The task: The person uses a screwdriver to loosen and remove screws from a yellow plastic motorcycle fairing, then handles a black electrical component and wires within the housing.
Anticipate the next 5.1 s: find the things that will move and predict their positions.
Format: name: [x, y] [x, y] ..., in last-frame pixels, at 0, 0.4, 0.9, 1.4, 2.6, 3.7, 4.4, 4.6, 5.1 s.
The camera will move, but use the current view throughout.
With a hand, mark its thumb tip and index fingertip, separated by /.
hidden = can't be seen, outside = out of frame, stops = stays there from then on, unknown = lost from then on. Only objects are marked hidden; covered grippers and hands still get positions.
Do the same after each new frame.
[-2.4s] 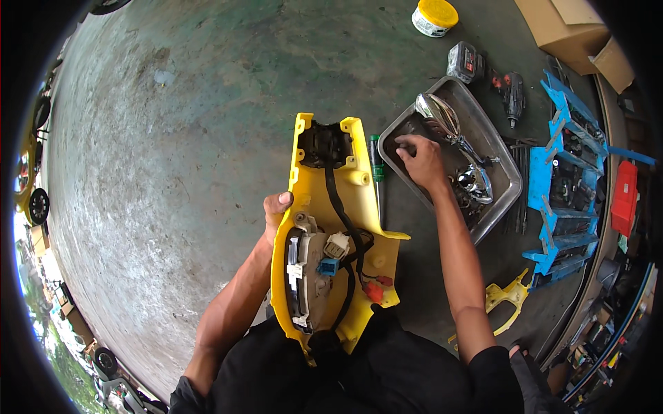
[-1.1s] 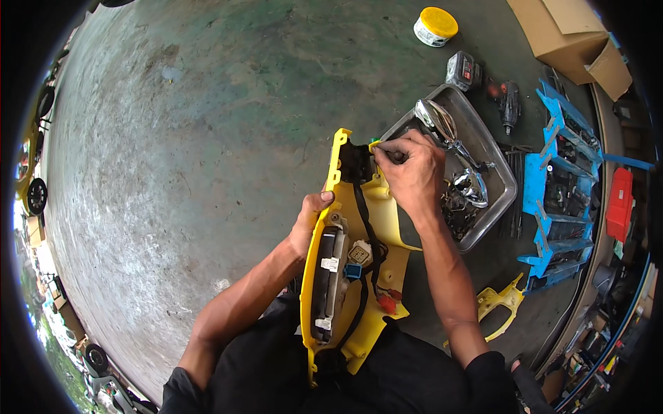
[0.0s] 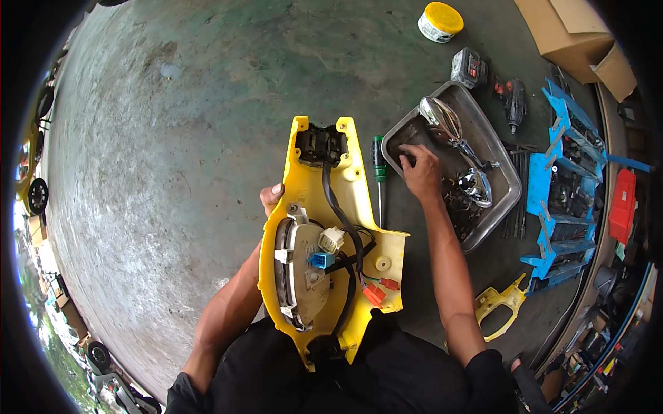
yellow motorcycle fairing with speedometer and wiring: [326, 240] [334, 244] [343, 248] [346, 250] [349, 253] [345, 252] [317, 231] [324, 237] [339, 241]
left hand: [271, 183]/[317, 172] [287, 189]/[334, 179] [304, 192]/[351, 185] [309, 196]/[354, 188] [322, 200]/[354, 185] [314, 199]/[355, 196] [282, 190]/[330, 177] [288, 194]/[335, 179] [304, 201]/[349, 181]
right hand: [403, 155]/[403, 148] [410, 135]/[412, 132] [350, 124]/[350, 120] [345, 137]/[346, 129] [344, 144]/[348, 138] [349, 158]/[343, 141] [403, 152]/[402, 144] [394, 151]/[391, 143] [389, 149]/[390, 140]

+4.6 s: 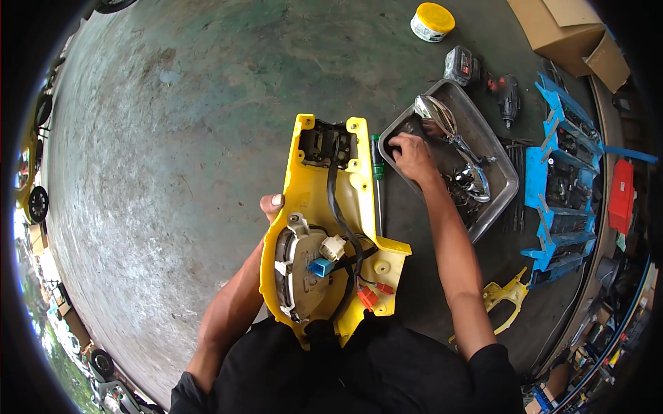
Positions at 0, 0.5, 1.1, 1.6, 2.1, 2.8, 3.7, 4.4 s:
yellow motorcycle fairing with speedometer and wiring: [326, 234] [341, 237] [349, 238] [347, 237] [347, 236] [348, 237] hidden hidden
left hand: [291, 191]/[336, 177] [306, 198]/[350, 179] [329, 200]/[358, 165] [322, 197]/[361, 171] stops
right hand: [393, 150]/[390, 142] [387, 145]/[388, 136] [352, 164]/[351, 156] [350, 162]/[354, 156] [348, 163]/[348, 155] [350, 166]/[345, 157] [340, 162]/[338, 137] [372, 209]/[378, 206]

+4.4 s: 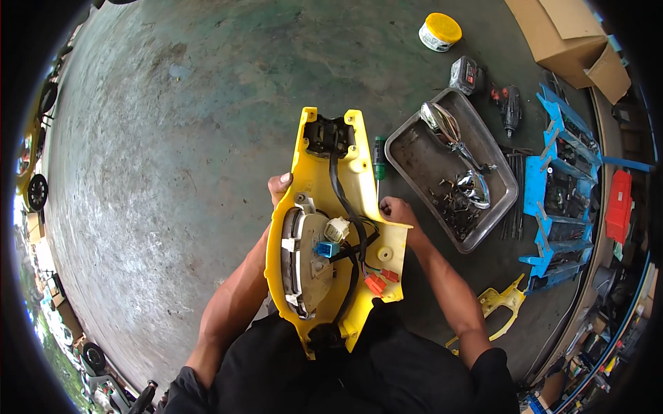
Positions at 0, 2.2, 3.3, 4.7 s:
screwdriver with green and black handle: [380, 178] [482, 64] [467, 63] [501, 129]
right hand: [374, 212]/[380, 209] [432, 88]/[430, 75] [417, 97]/[419, 91] [459, 138]/[457, 127]

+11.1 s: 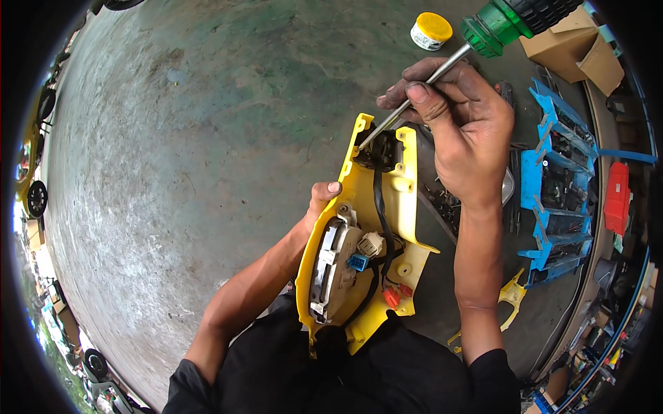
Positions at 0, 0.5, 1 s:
screwdriver with green and black handle: [465, 49] [463, 44] [432, 38]
right hand: [412, 84]/[407, 79] [410, 80]/[406, 74] [384, 88]/[386, 68]

